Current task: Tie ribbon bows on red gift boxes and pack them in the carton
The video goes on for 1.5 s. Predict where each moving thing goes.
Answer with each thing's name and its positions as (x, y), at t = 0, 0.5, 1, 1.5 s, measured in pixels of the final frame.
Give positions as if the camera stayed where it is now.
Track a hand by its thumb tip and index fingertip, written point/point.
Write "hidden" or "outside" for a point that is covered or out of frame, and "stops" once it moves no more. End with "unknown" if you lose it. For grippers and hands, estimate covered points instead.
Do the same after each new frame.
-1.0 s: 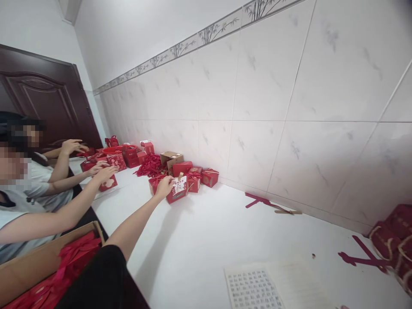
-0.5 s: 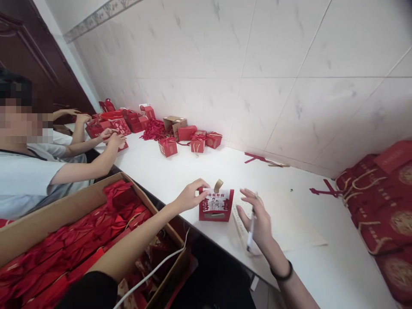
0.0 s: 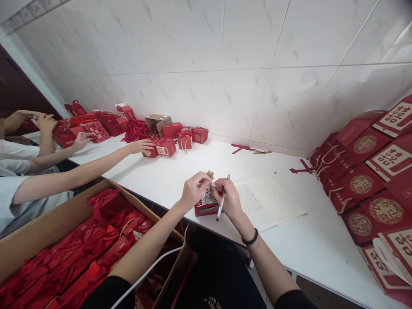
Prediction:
left hand: (210, 180)/(210, 181) (206, 184)/(216, 176) stops

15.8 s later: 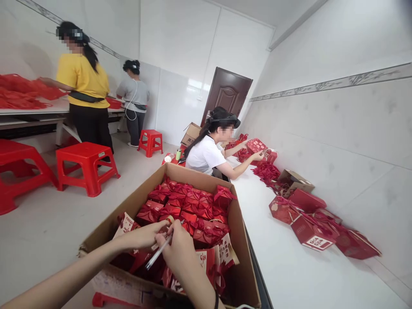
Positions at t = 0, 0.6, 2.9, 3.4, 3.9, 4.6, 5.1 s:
red gift box with white illustrated panel and gold tab: (156, 251) (140, 245) hidden hidden hidden hidden hidden
pen: (159, 251) (150, 268) hidden hidden hidden outside outside
red gift box with double-happiness label: (312, 233) (312, 233) (312, 233) (320, 227) (318, 228) outside outside
red satin ribbon: (320, 222) (320, 222) (320, 222) (332, 219) (333, 221) outside outside
left hand: (164, 243)/(171, 237) (124, 214)/(129, 217) unknown
right hand: (162, 239)/(166, 235) (153, 259)/(152, 251) unknown

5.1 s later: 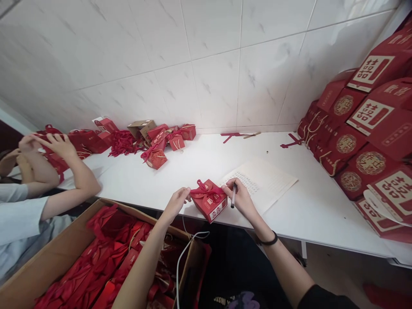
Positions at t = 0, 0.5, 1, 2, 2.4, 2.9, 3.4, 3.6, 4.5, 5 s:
pen: (234, 194) (237, 195) (275, 195) (270, 179) stops
red satin ribbon: (207, 191) (206, 193) (208, 189) (211, 194) (211, 196) (210, 195) (205, 169) (206, 167) (210, 194) (213, 194)
left hand: (190, 187)/(189, 197) (189, 192)/(187, 201) (159, 195)/(157, 205) (201, 198)/(195, 202) (191, 198)/(185, 210) (182, 172)/(185, 182) (194, 159)/(201, 156) (199, 161)/(203, 155) (167, 155)/(168, 159) (209, 192)/(212, 192)
right hand: (222, 185)/(228, 187) (226, 185)/(232, 186) (262, 181)/(266, 183) (225, 195)/(229, 199) (223, 199)/(231, 207) (238, 173)/(245, 177) (211, 167)/(207, 164) (207, 157)/(209, 161) (230, 171)/(234, 185) (218, 191)/(215, 195)

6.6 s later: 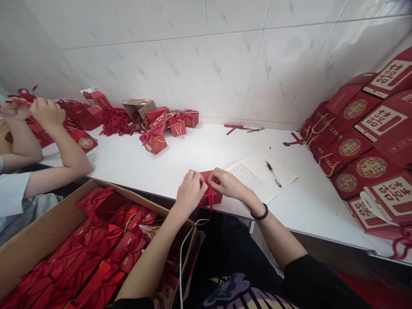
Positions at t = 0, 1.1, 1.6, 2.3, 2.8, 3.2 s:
red satin ribbon: (209, 188) (208, 185) (197, 177) (206, 178) (210, 176) (230, 174)
left hand: (202, 182)/(203, 183) (200, 179)/(200, 179) (159, 176)/(166, 179) (159, 174)/(161, 184) (165, 160)/(164, 171) (181, 166)/(176, 177)
right hand: (211, 182)/(212, 185) (210, 186)/(211, 188) (215, 179)/(219, 182) (260, 168)/(261, 170) (273, 150)/(276, 158) (307, 157)/(314, 156)

